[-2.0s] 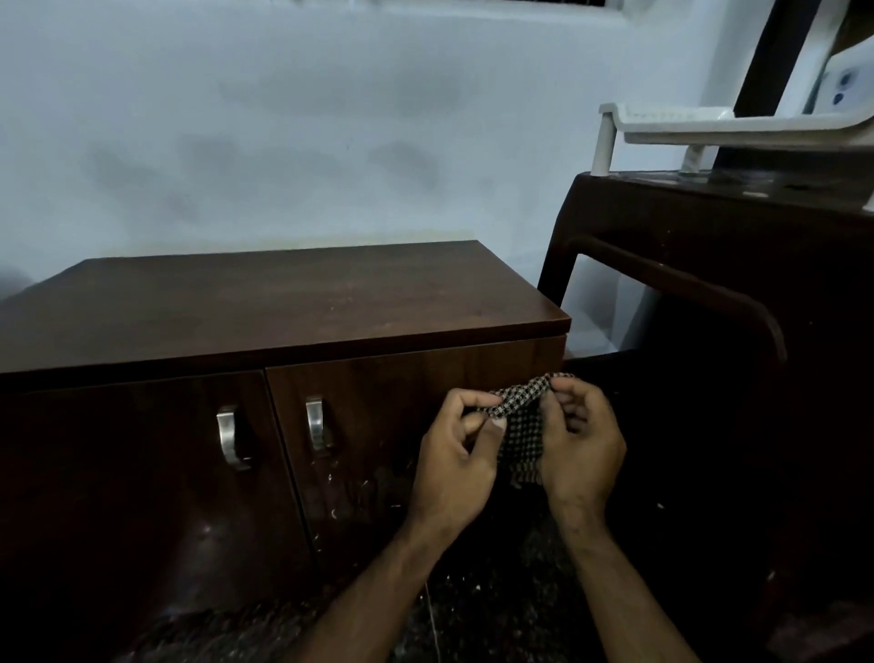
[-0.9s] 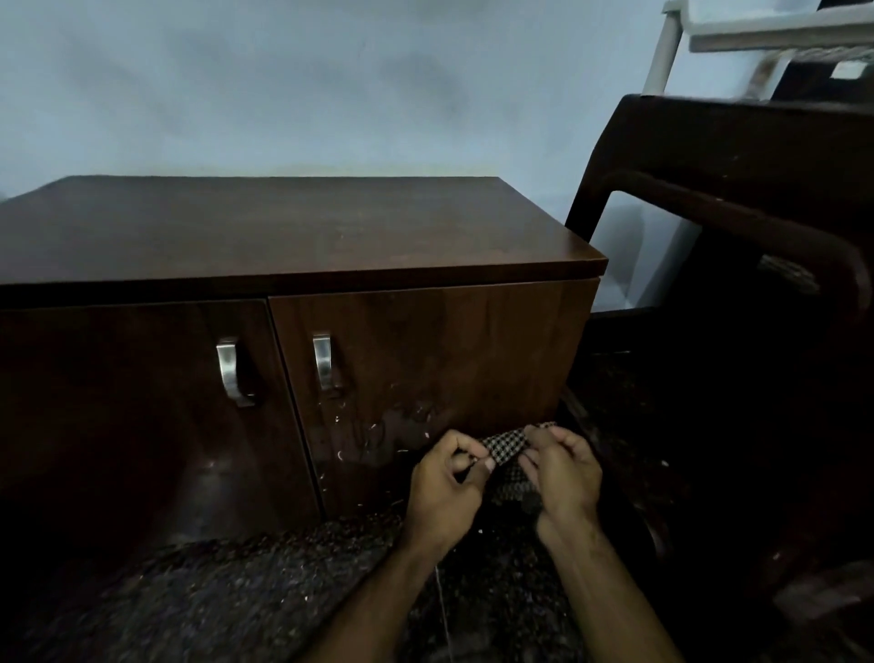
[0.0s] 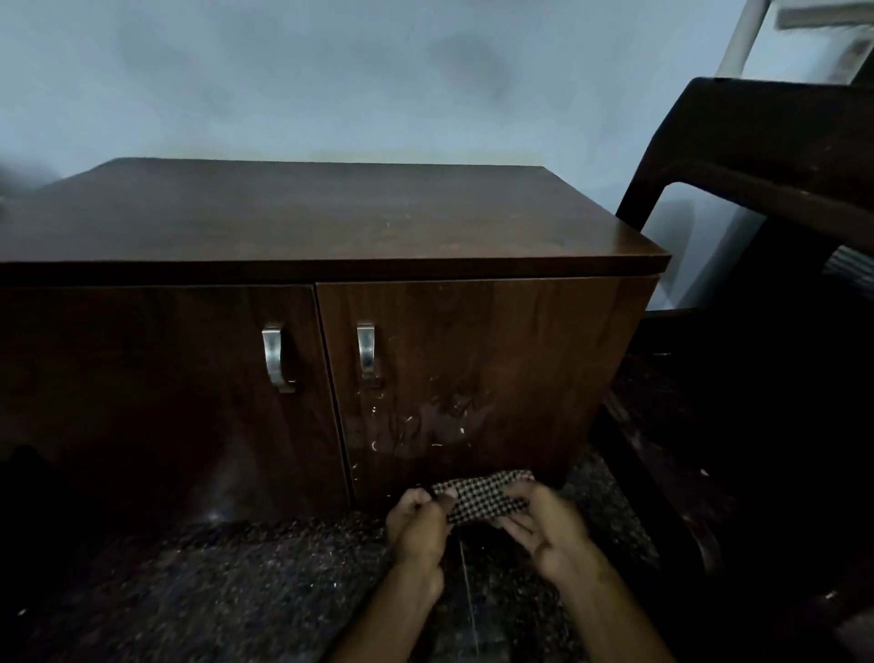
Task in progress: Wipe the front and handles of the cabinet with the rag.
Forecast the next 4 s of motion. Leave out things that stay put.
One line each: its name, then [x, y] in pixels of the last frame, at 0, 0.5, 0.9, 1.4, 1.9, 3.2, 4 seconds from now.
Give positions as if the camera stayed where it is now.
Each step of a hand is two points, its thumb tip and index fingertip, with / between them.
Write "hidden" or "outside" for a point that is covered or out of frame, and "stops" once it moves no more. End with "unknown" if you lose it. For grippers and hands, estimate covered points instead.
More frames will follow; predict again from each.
black and white checkered rag: [482, 496] [444, 481] [411, 493] [394, 509] [393, 469] [465, 426] [372, 445]
left hand: [452, 497]/[440, 501] [410, 482]/[387, 495] [379, 492]/[358, 508] [364, 506]/[346, 519] [360, 459]/[338, 483] [429, 415]/[407, 445] [358, 438]/[333, 453]
right hand: [501, 495]/[503, 481] [469, 484]/[470, 471] [434, 494]/[438, 484] [421, 501]/[428, 494] [417, 453]/[427, 448] [495, 404]/[504, 398] [398, 418]/[401, 389]

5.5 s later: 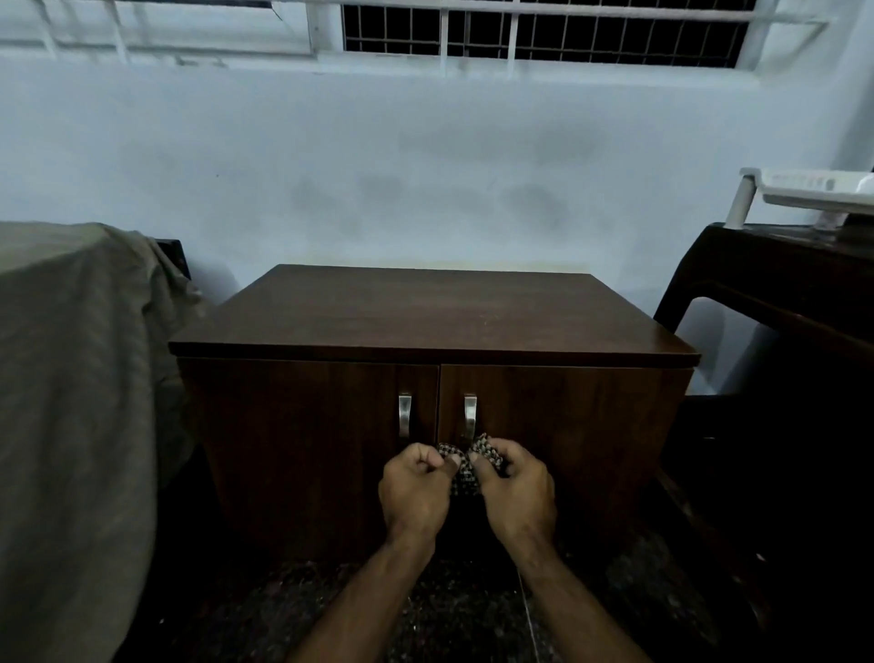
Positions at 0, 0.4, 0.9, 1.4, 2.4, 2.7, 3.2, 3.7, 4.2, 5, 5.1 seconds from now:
black and white checkered rag: [467, 469] [475, 446] [478, 434] [486, 416] [555, 415] [597, 418] [631, 423] [638, 424] [598, 542] [554, 544] [538, 562]
left hand: [456, 457]/[445, 474] [459, 434]/[447, 457] [455, 433]/[441, 456] [459, 417]/[443, 438] [523, 420]/[516, 435] [567, 415]/[556, 422] [602, 410]/[588, 416] [614, 410]/[603, 424] [580, 534]/[577, 546] [518, 548]/[510, 549] [503, 556]/[494, 557]
right hand: [474, 453]/[482, 440] [494, 417]/[500, 406] [494, 396]/[504, 386] [503, 377]/[522, 371] [569, 382]/[588, 378] [637, 398]/[636, 405] [660, 409]/[660, 404] [665, 413]/[667, 404] [609, 539]/[613, 534] [581, 540]/[581, 537] [565, 557]/[564, 553]

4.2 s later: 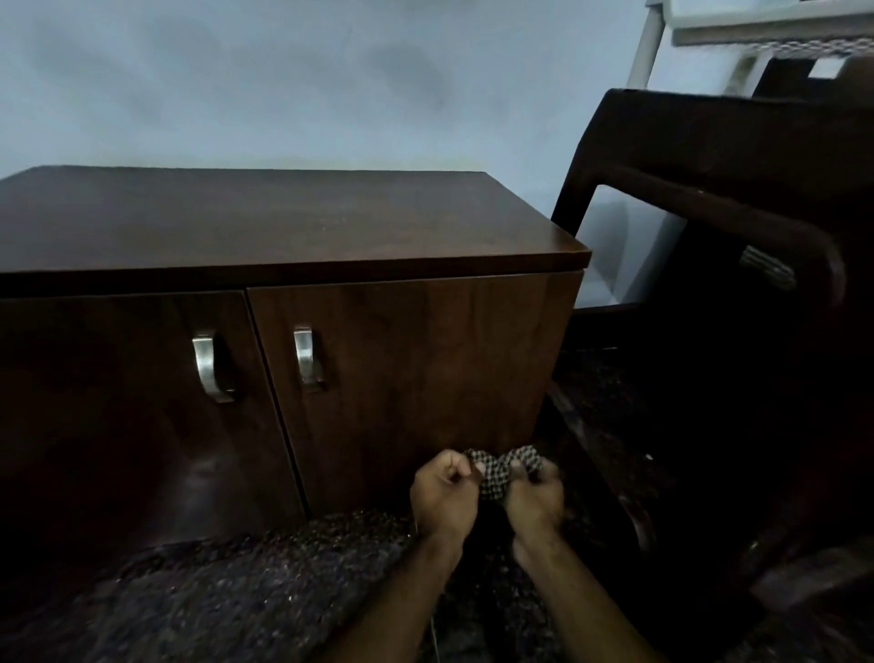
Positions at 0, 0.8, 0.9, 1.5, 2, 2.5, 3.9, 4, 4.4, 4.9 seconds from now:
black and white checkered rag: [497, 470] [451, 480] [433, 501] [370, 509] [350, 474] [335, 419] [342, 456] [335, 450] [333, 443] [334, 422]
left hand: [477, 466]/[470, 481] [411, 490]/[398, 496] [395, 500]/[380, 506] [325, 510]/[306, 524] [304, 470]/[273, 495] [292, 433]/[262, 456] [287, 363]/[285, 337] [292, 363]/[295, 337] [299, 359]/[300, 337] [296, 360]/[292, 349]
right hand: [510, 464]/[515, 457] [479, 471]/[481, 466] [462, 491]/[464, 485] [404, 509]/[398, 498] [386, 465]/[379, 455] [369, 393]/[367, 374] [338, 370]/[317, 350] [339, 375]/[312, 348] [324, 349]/[326, 332] [316, 422]/[338, 361]

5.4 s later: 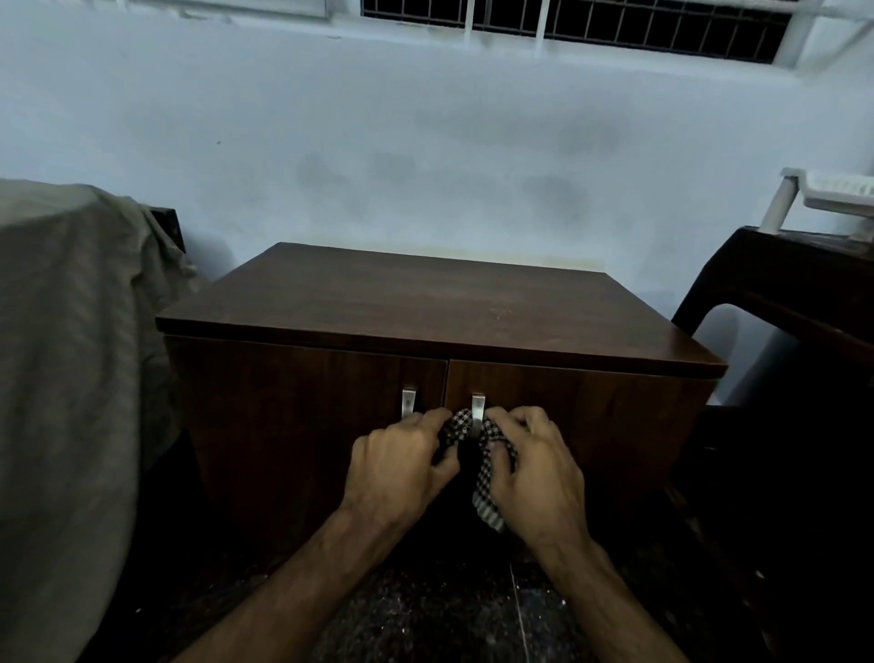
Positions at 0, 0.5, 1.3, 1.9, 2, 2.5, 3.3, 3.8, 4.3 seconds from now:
black and white checkered rag: [485, 462] [488, 452] [486, 484] [491, 475] [497, 482] [491, 483] [494, 530] [476, 450] [477, 463]
left hand: [462, 439]/[455, 406] [454, 436]/[449, 439] [464, 429]/[457, 430] [465, 422]/[455, 420] [477, 423]/[466, 421] [466, 426]/[459, 420] [475, 463]/[476, 456] [462, 399]/[446, 387] [465, 400]/[450, 392]
right hand: [496, 442]/[490, 405] [496, 423]/[478, 395] [495, 467]/[494, 439] [499, 454]/[499, 430] [507, 461]/[508, 438] [497, 463]/[501, 445] [488, 504]/[492, 466] [487, 388]/[494, 390] [483, 395]/[491, 402]

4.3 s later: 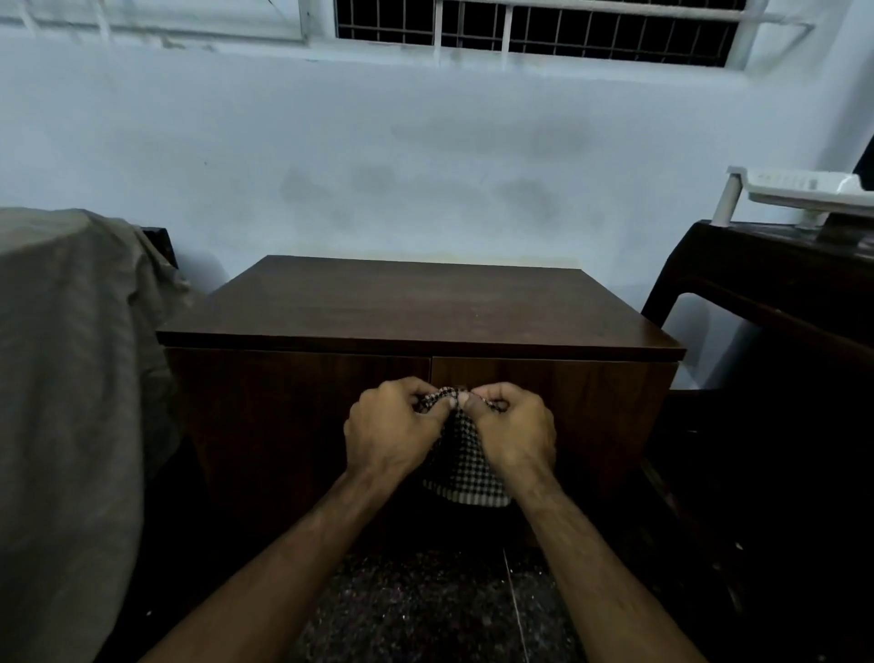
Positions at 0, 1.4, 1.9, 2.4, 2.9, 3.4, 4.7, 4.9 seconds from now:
black and white checkered rag: [464, 448] [459, 474] [465, 437] [462, 451] [431, 497] [391, 473] [401, 449] [396, 453]
left hand: [450, 391]/[436, 385] [454, 429]/[445, 421] [453, 383]/[442, 376] [450, 395]/[439, 391] [417, 445]/[406, 438] [386, 422]/[374, 421] [385, 393]/[375, 390] [381, 394]/[371, 390]
right hand: [467, 387]/[475, 393] [466, 433]/[473, 434] [471, 377]/[481, 382] [466, 392]/[477, 399] [436, 451]/[447, 456] [409, 433]/[409, 428] [407, 389]/[415, 390] [404, 394]/[411, 396]

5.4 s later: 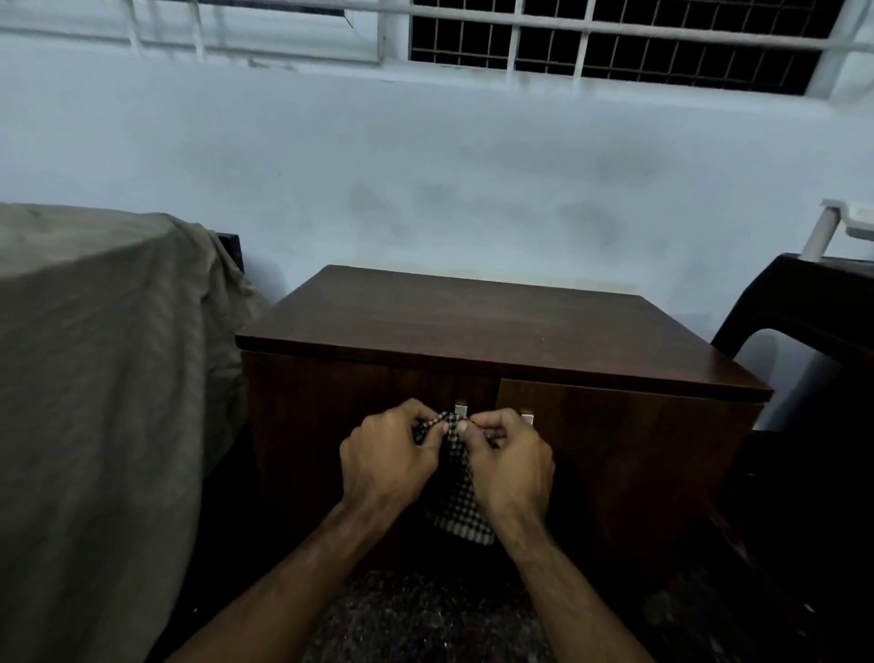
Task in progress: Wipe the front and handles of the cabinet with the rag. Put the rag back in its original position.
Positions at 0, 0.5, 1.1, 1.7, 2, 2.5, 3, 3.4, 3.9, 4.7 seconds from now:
black and white checkered rag: [456, 478] [449, 472] [442, 502] [451, 470] [454, 471] [517, 465] [531, 527] [708, 429] outside outside
left hand: [445, 415]/[434, 411] [441, 411]/[429, 409] [437, 440]/[426, 438] [436, 411]/[425, 409] [442, 412]/[429, 410] [500, 416]/[489, 408] [520, 475]/[509, 463] [679, 372]/[675, 361] outside outside
right hand: [463, 415]/[470, 419] [459, 413]/[465, 416] [448, 452]/[457, 451] [459, 414]/[466, 418] [460, 414]/[470, 418] [519, 406]/[530, 408] [541, 501]/[550, 491] [795, 386]/[763, 384] outside outside

